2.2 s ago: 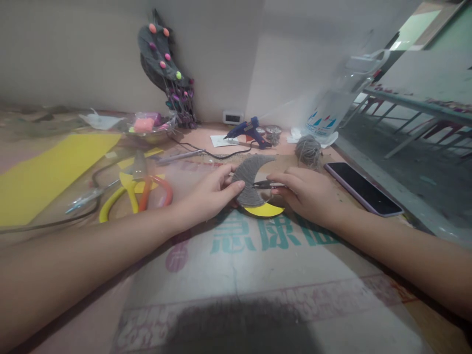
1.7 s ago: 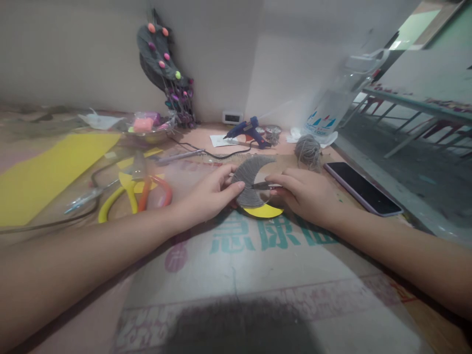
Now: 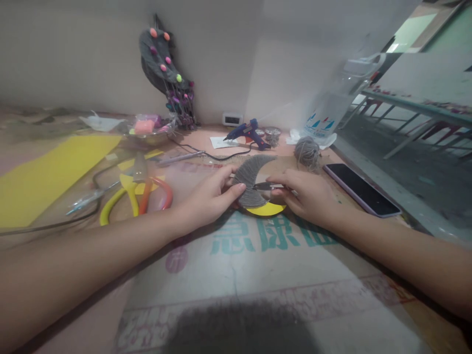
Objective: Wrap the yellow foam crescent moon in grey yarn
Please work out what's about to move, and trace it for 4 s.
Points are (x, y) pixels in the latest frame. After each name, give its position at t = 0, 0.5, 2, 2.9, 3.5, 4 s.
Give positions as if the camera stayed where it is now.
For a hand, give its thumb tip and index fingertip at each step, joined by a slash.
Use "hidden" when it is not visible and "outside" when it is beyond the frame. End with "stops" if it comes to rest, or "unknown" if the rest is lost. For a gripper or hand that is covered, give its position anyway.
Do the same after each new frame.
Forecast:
yellow foam crescent wrapped in grey yarn: (247, 182) (249, 183) (247, 181) (249, 183) (244, 178) (244, 172)
small pink thread snips: (271, 186) (272, 185) (267, 196) (266, 198) (292, 178) (287, 198)
left hand: (250, 186)/(252, 175) (251, 188)/(253, 179) (247, 183)/(252, 174) (248, 184)/(253, 175) (245, 177)/(249, 168) (253, 186)/(253, 177)
right hand: (273, 189)/(266, 184) (274, 187)/(269, 185) (270, 196)/(263, 189) (269, 196)/(265, 193) (275, 175)/(280, 183) (270, 193)/(270, 199)

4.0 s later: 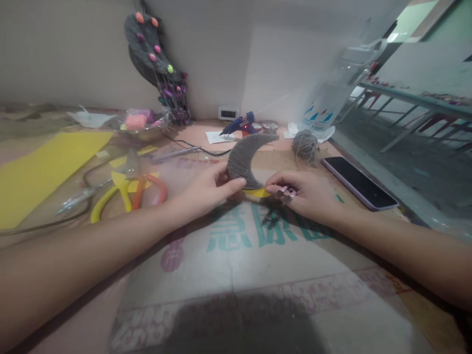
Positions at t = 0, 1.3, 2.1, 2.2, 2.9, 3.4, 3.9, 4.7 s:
yellow foam crescent wrapped in grey yarn: (240, 167) (238, 167) (236, 169) (235, 168) (226, 166) (234, 168) (230, 169) (231, 169)
small pink thread snips: (284, 193) (282, 179) (281, 178) (284, 182) (265, 186) (262, 190) stops
left hand: (249, 181)/(249, 172) (241, 172)/(241, 186) (241, 175)/(239, 185) (240, 175)/(237, 183) (241, 180)/(235, 192) (242, 178)/(238, 181) (241, 181)/(238, 177) (241, 183)/(239, 177)
right hand: (267, 188)/(267, 194) (279, 175)/(272, 168) (277, 180)/(274, 177) (279, 183)/(271, 173) (270, 191)/(263, 183) (270, 196)/(261, 185) stops

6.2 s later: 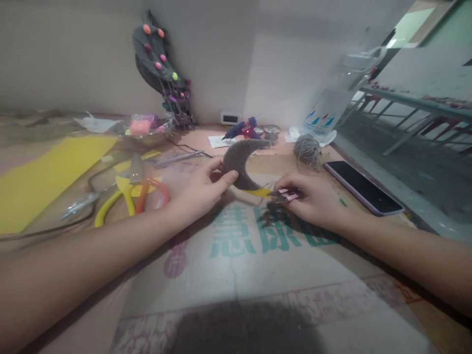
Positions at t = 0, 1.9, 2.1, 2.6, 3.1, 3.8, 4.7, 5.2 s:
yellow foam crescent wrapped in grey yarn: (237, 165) (237, 169) (238, 169) (244, 175) (239, 171) stops
small pink thread snips: (285, 196) (276, 179) (273, 182) (282, 193) (273, 183) (272, 185) (275, 187) (272, 190)
left hand: (242, 174)/(242, 170) (244, 174)/(241, 173) (243, 173)/(241, 178) (252, 184)/(247, 189) (248, 179)/(236, 192) stops
right hand: (277, 196)/(275, 196) (287, 179)/(274, 159) (279, 172)/(274, 164) (265, 194)/(262, 196) (277, 181)/(270, 178) (275, 185)/(268, 180) (277, 191)/(264, 178) (279, 193)/(261, 182)

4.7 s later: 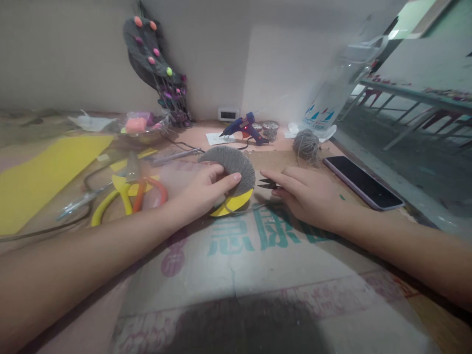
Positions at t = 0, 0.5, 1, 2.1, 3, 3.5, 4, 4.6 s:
left hand: (245, 175)/(234, 189) (246, 176)/(235, 188) (246, 175)/(234, 189) (245, 176)/(233, 189) (248, 180)/(247, 185) (247, 176)/(246, 183) (248, 178)/(247, 187) (248, 179)/(247, 187)
right hand: (276, 188)/(262, 175) (277, 189)/(259, 179) (276, 189)/(259, 178) (274, 190)/(261, 178) (279, 195)/(259, 182) (277, 189)/(262, 180) (273, 192)/(258, 185) (274, 191)/(259, 183)

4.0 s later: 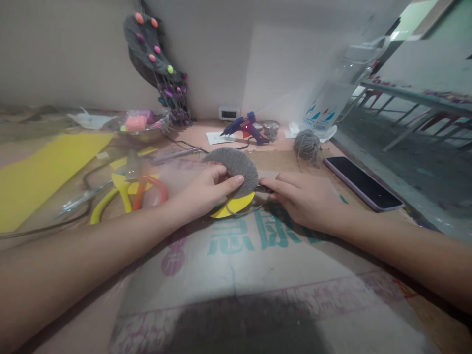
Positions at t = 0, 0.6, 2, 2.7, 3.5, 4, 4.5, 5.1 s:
yellow foam crescent wrapped in grey yarn: (237, 168) (238, 168) (241, 174) (227, 162) (231, 163) stops
small pink thread snips: (270, 189) (271, 188) (278, 205) (263, 187) (264, 189) (264, 188) stops
left hand: (249, 178)/(248, 186) (249, 178)/(248, 187) (252, 183)/(235, 196) (246, 163)/(229, 180) (245, 167)/(228, 182) (245, 168)/(229, 183) (244, 164)/(231, 180) (246, 168)/(227, 183)
right hand: (274, 191)/(259, 184) (275, 191)/(260, 183) (269, 202)/(250, 191) (249, 184)/(238, 175) (248, 189)/(236, 179) (253, 189)/(237, 180) (252, 188)/(235, 172) (251, 187)/(240, 181)

